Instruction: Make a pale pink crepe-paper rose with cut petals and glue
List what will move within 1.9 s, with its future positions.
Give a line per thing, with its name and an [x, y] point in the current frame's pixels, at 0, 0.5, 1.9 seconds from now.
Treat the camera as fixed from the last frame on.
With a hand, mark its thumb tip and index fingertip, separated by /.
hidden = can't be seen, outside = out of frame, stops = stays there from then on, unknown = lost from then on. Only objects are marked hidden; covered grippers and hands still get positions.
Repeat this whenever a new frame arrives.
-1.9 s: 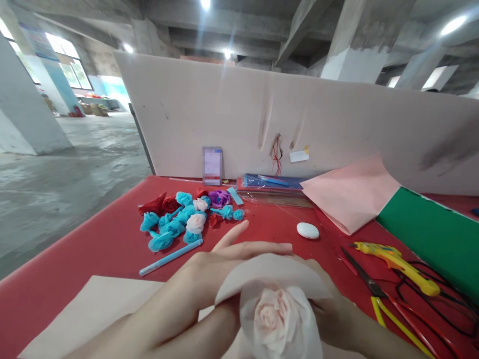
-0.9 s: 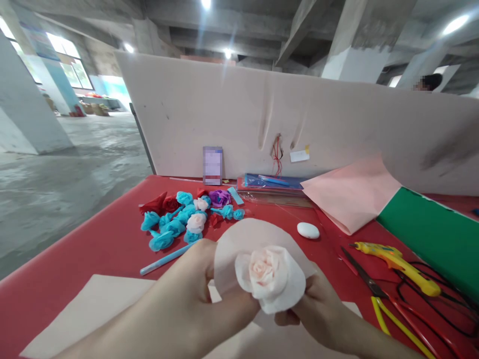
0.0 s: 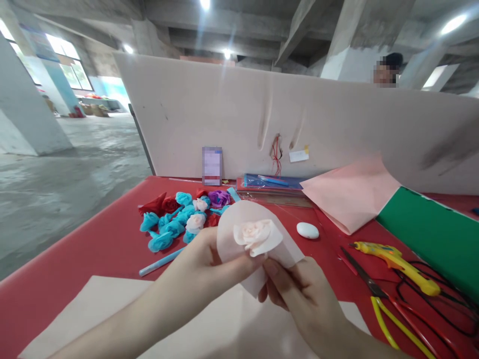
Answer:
pale pink crepe-paper rose: [256, 241] [265, 244] [244, 267]
left hand: [265, 254]/[280, 266] [234, 284]/[259, 299] [235, 255]/[256, 248]
right hand: [266, 261]/[262, 302] [280, 260]/[285, 312] [284, 288]/[282, 320]

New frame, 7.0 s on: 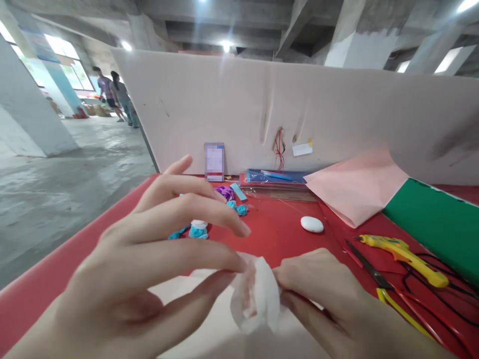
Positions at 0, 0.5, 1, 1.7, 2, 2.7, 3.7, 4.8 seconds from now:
pale pink crepe-paper rose: [254, 293] [281, 328] [286, 328] [288, 319] [293, 327] [259, 332] [263, 275] [264, 275]
left hand: [208, 247]/[237, 272] [260, 278]/[275, 291] [263, 290]/[260, 304] [265, 317]/[254, 307] [263, 320]/[263, 316] [277, 276]/[255, 314] [251, 295]/[273, 274] [218, 260]/[255, 277]
right hand: [281, 291]/[275, 311] [273, 296]/[266, 315] [276, 306]/[296, 332] [282, 306]/[289, 331] [279, 315]/[298, 334] [281, 327]/[288, 353] [273, 269]/[287, 286] [280, 281]/[291, 316]

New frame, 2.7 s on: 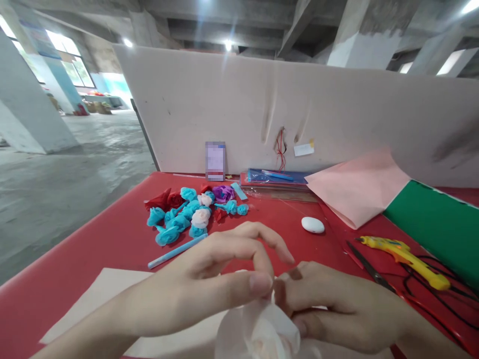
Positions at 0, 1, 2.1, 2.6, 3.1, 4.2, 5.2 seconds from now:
pale pink crepe-paper rose: [262, 335] [265, 277] [267, 277] [267, 277] [257, 268] [248, 261] [254, 253]
left hand: [282, 279]/[259, 318] [253, 296]/[275, 276] [220, 261]/[257, 278] [253, 256]/[270, 274] [255, 258]/[268, 266] [253, 260]/[259, 278] [249, 253]/[276, 235]
right hand: [284, 330]/[291, 357] [275, 271]/[290, 288] [282, 283]/[295, 318] [283, 285]/[287, 318] [281, 283]/[278, 310] [273, 277]/[267, 296] [274, 269]/[270, 278]

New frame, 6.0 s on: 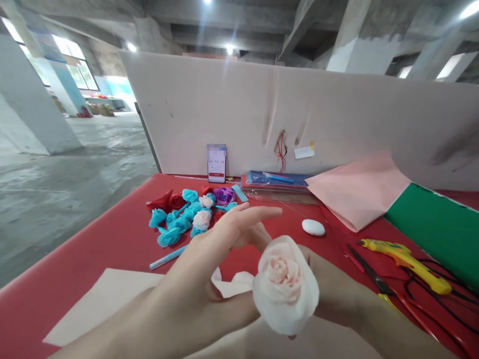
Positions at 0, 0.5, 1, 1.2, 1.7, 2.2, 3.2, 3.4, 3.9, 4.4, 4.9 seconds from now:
pale pink crepe-paper rose: [284, 283] [269, 268] [268, 228] [271, 232] [271, 236] [269, 234] [261, 251] [268, 247] [279, 244] [279, 242] [275, 248]
left hand: [263, 280]/[280, 213] [269, 265]/[278, 236] [235, 223]/[249, 226] [256, 244]/[256, 254] [256, 244]/[257, 267] [260, 246]/[260, 257] unknown
right hand: [269, 279]/[277, 315] [273, 272]/[277, 302] [294, 246]/[286, 244] [297, 250]/[290, 245] [300, 252]/[294, 249] [296, 255]/[290, 253] [282, 267]/[277, 270] [289, 265]/[283, 275] [297, 260]/[288, 268] [289, 251]/[288, 271] [284, 264]/[280, 271]

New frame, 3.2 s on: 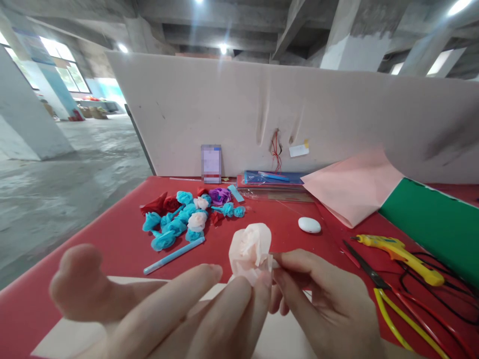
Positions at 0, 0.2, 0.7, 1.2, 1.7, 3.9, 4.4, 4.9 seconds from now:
pale pink crepe-paper rose: [251, 252] [258, 248] [269, 245] [269, 242] [264, 249] [266, 269] [263, 278] [267, 276]
right hand: [273, 268]/[267, 271] [279, 265]/[274, 275] [286, 260]/[279, 269] [278, 251]/[278, 272] [274, 264]/[271, 271] [268, 266]/[270, 288] [269, 277]/[263, 293] [280, 280]/[271, 294]

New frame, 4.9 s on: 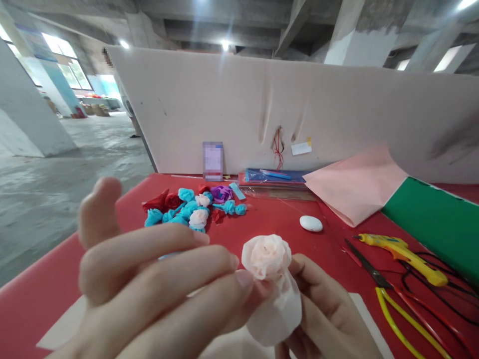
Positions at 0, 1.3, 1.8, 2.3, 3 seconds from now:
right hand: [284, 278]/[274, 292] [274, 270]/[269, 280] unknown

